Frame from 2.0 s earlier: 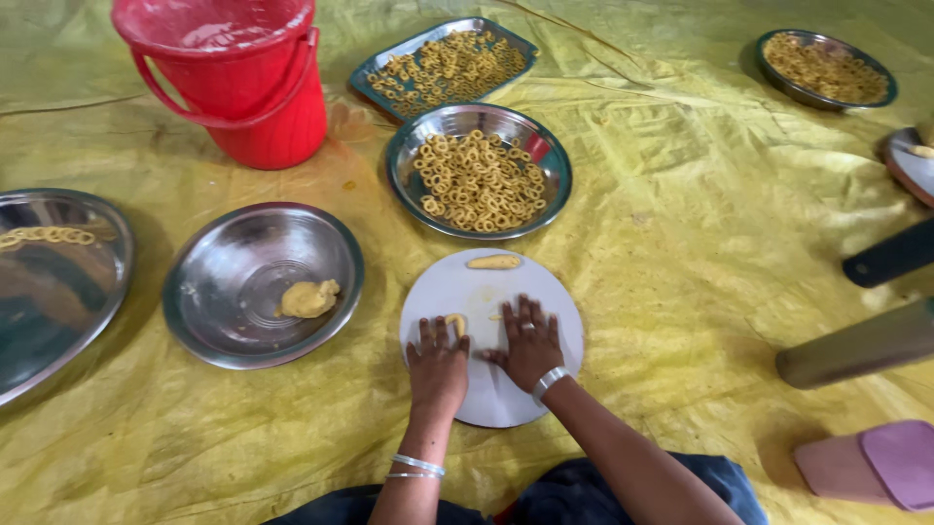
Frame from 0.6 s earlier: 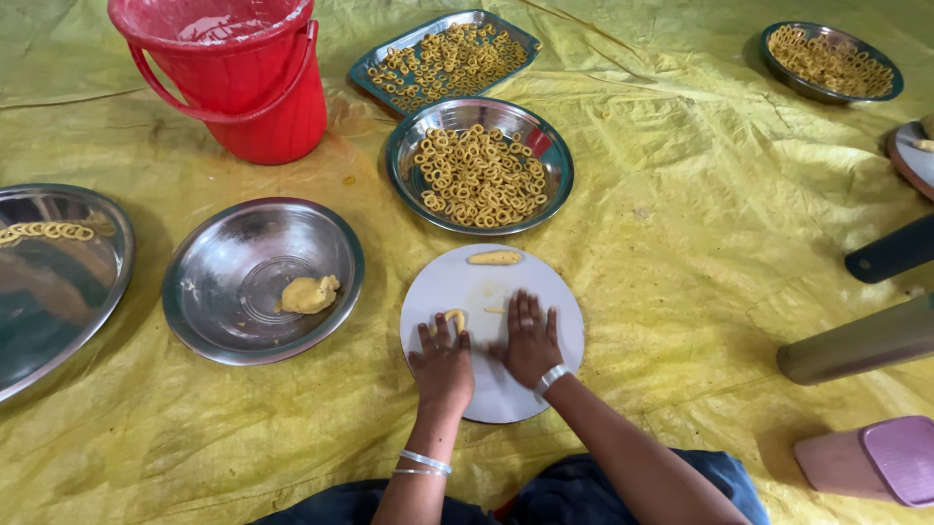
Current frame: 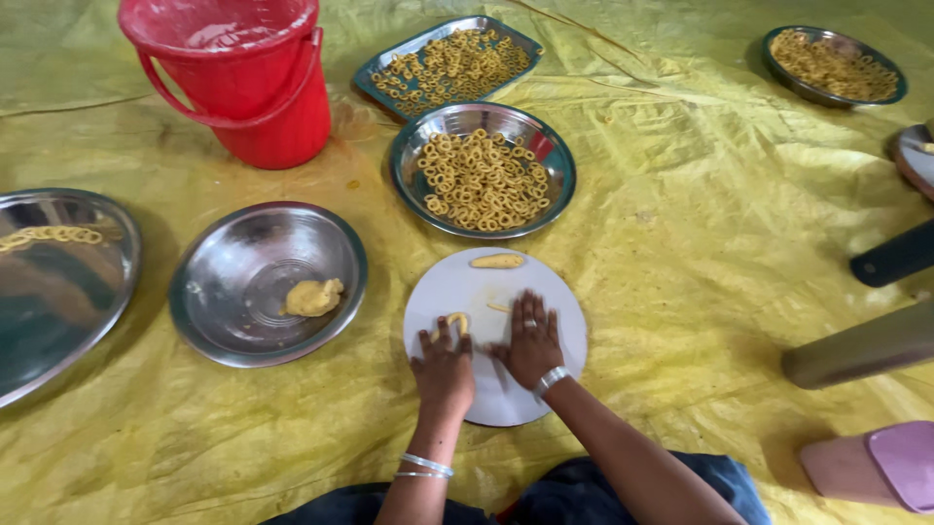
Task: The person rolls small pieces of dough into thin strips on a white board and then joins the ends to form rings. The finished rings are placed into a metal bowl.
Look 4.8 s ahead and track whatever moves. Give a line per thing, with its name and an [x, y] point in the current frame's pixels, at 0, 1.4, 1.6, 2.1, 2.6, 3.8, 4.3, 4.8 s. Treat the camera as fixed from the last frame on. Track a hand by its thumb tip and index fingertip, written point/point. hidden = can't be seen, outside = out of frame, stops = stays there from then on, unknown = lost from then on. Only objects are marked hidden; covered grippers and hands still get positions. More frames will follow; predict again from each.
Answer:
thin dough strip: [501, 308] [511, 320] [525, 319] [511, 312] [530, 322] [530, 318] [527, 328] [527, 330]
left hand: [463, 363]/[465, 332] [462, 358]/[464, 332] [461, 357]/[463, 333] [462, 359]/[463, 332] [460, 329]/[461, 294] [460, 347]/[464, 326] [451, 338]/[452, 325] [460, 344]/[459, 343]
right hand: [487, 351]/[522, 302] [510, 345]/[538, 304] [552, 309]/[558, 291] [507, 342]/[525, 306] [480, 369]/[507, 319] [484, 364]/[509, 310] [481, 372]/[510, 317] [477, 381]/[510, 325]

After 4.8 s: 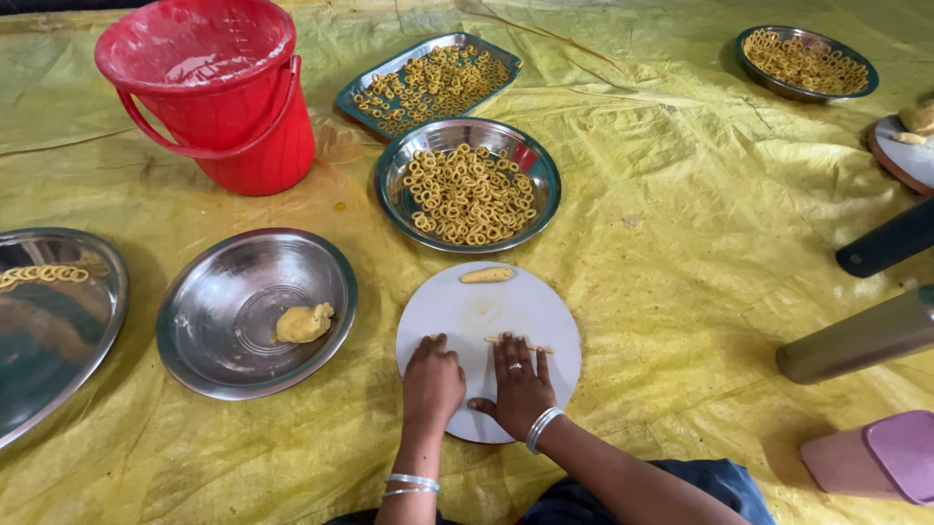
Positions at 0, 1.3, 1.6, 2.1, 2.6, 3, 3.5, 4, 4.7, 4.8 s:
thin dough strip: [520, 344] [536, 350] [534, 343] [499, 347] [497, 331] [498, 341] [507, 330] [504, 336] [490, 337] [488, 327]
left hand: [454, 363]/[452, 362] [436, 356]/[441, 339] [437, 355]/[442, 337] [433, 352]/[441, 335] [435, 353]/[444, 336] [435, 354]/[444, 335] [436, 357]/[444, 338] [437, 356]/[446, 338] [467, 378]/[459, 344] [473, 382]/[458, 344]
right hand: [473, 399]/[503, 341] [463, 390]/[488, 332] [460, 380]/[486, 321] [489, 377]/[515, 327] [485, 381]/[515, 326] [491, 381]/[523, 328] [508, 380]/[540, 330] [499, 383]/[530, 330] [480, 382]/[507, 328] [480, 369]/[508, 317]

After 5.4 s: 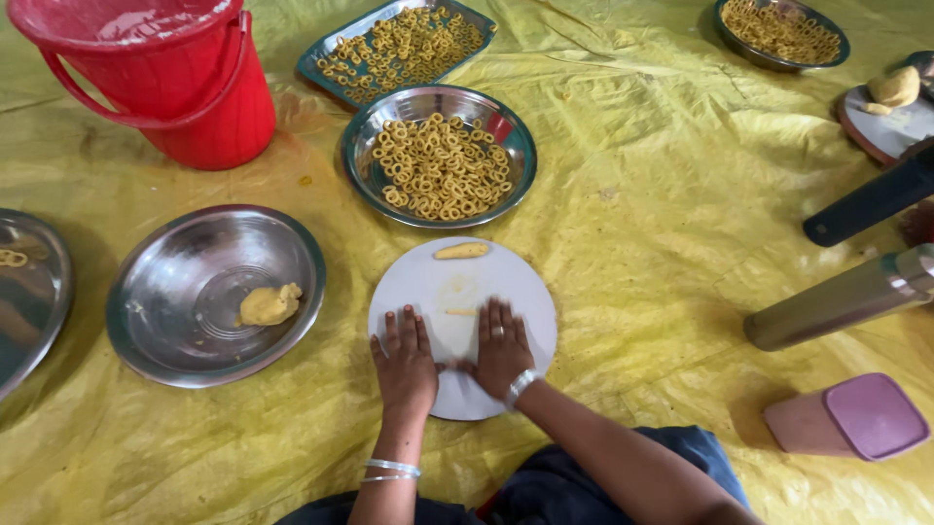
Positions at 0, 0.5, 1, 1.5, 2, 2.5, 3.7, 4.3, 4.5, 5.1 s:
thin dough strip: [467, 311] [463, 305] [465, 308] [509, 331] [479, 310] [463, 309] [469, 332] [469, 332] [469, 311] [473, 315]
right hand: [452, 363]/[487, 306] [450, 350]/[485, 295] [453, 351]/[482, 296] [442, 368]/[456, 312] [506, 282]/[513, 251] [471, 306]/[500, 257] [482, 290]/[518, 249] [466, 375]/[504, 324] [465, 354]/[502, 301] [475, 367]/[509, 315]

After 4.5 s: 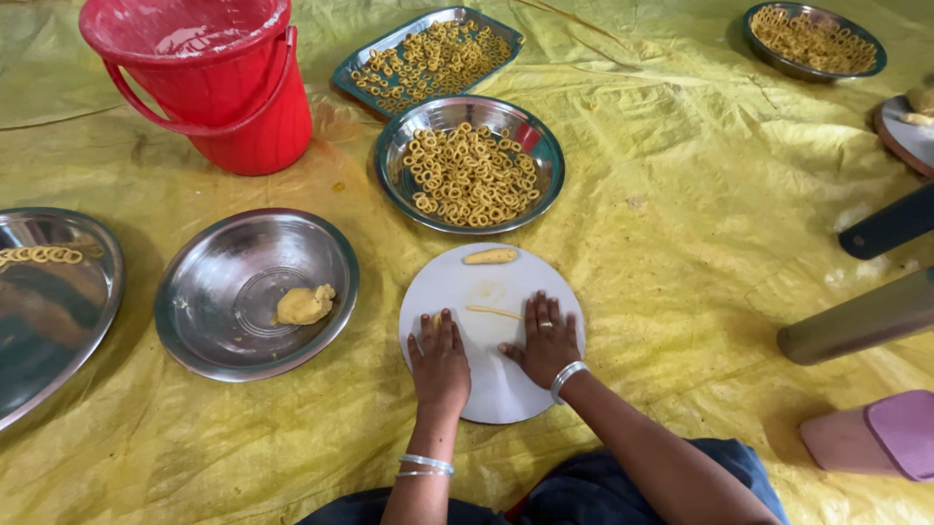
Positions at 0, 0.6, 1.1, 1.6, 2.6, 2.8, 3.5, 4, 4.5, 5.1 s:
thin dough strip: [499, 312] [503, 316] [512, 310] [507, 311] [509, 319] [512, 323] [510, 323] [506, 307] [518, 320] [516, 327]
left hand: [456, 357]/[450, 322] [464, 364]/[451, 326] [498, 326]/[500, 309] outside outside outside [427, 325]/[494, 342] [442, 298]/[476, 325] [459, 300]/[480, 329] [443, 300]/[456, 302]
right hand: [495, 354]/[531, 303] [505, 368]/[538, 317] [502, 358]/[536, 308] [507, 353]/[536, 306] [520, 371]/[549, 325] [517, 366]/[548, 321] [510, 368]/[551, 323] [500, 353]/[540, 306] [472, 372]/[493, 313] [476, 374]/[486, 331]

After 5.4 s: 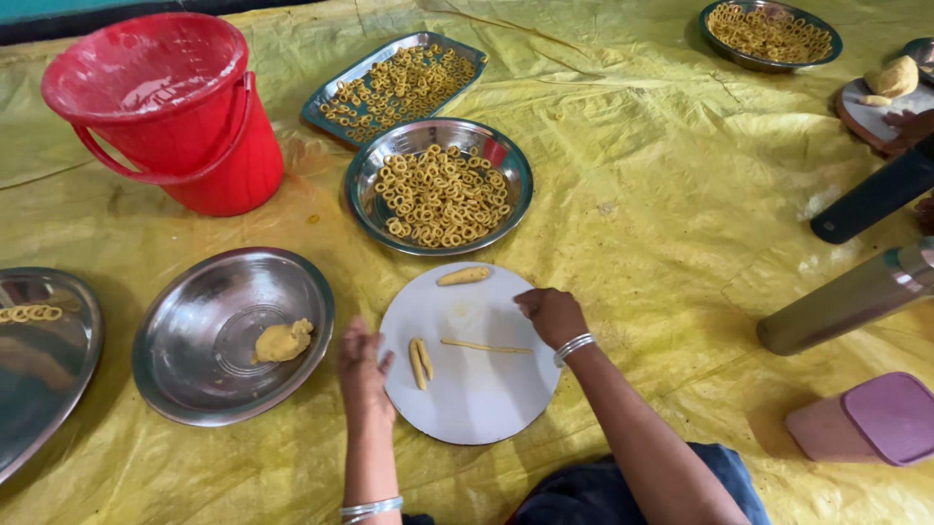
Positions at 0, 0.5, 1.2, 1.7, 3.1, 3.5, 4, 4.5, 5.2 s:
thin dough strip: [486, 346] [478, 346] [465, 349] [465, 334] [456, 328] [454, 339] [461, 346] [458, 354] [455, 355]
left hand: [363, 332]/[360, 321] [462, 361]/[474, 361] [460, 360]/[466, 358] [437, 338]/[432, 321] [444, 336]/[451, 333] [445, 336]/[451, 334] [455, 342]/[456, 337] [455, 350]/[450, 331] [456, 345]/[451, 324]
right hand: [522, 311]/[511, 303] [495, 351]/[497, 348] [480, 355]/[481, 350] [484, 353]/[483, 341] [476, 325]/[469, 317] [471, 328]/[466, 317] [469, 339]/[460, 317] [464, 350]/[449, 328] [547, 274]/[546, 255]

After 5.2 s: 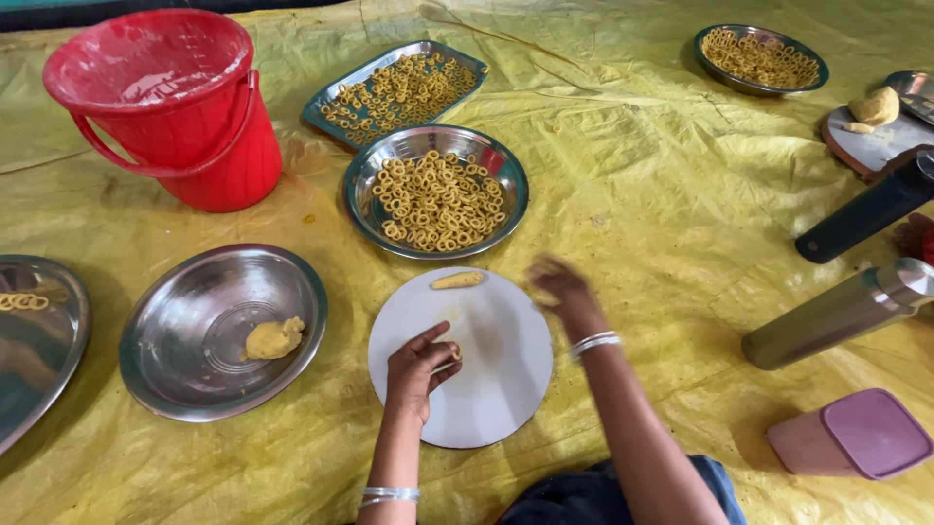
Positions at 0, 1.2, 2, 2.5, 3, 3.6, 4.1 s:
thin dough strip: [451, 359] [426, 354] [434, 351] [439, 347] [442, 350] [445, 362] [447, 375]
left hand: [452, 348]/[448, 327] [416, 351]/[409, 343] [435, 352]/[432, 344] [436, 348]/[436, 336] [437, 343]/[444, 344] [437, 359]/[428, 331] [444, 368]/[426, 338]
right hand: [544, 280]/[543, 262] [455, 365]/[440, 331] [457, 359]/[459, 353] [455, 349]/[452, 339] [451, 352]/[442, 341] [454, 360]/[434, 320] [457, 360]/[447, 343]

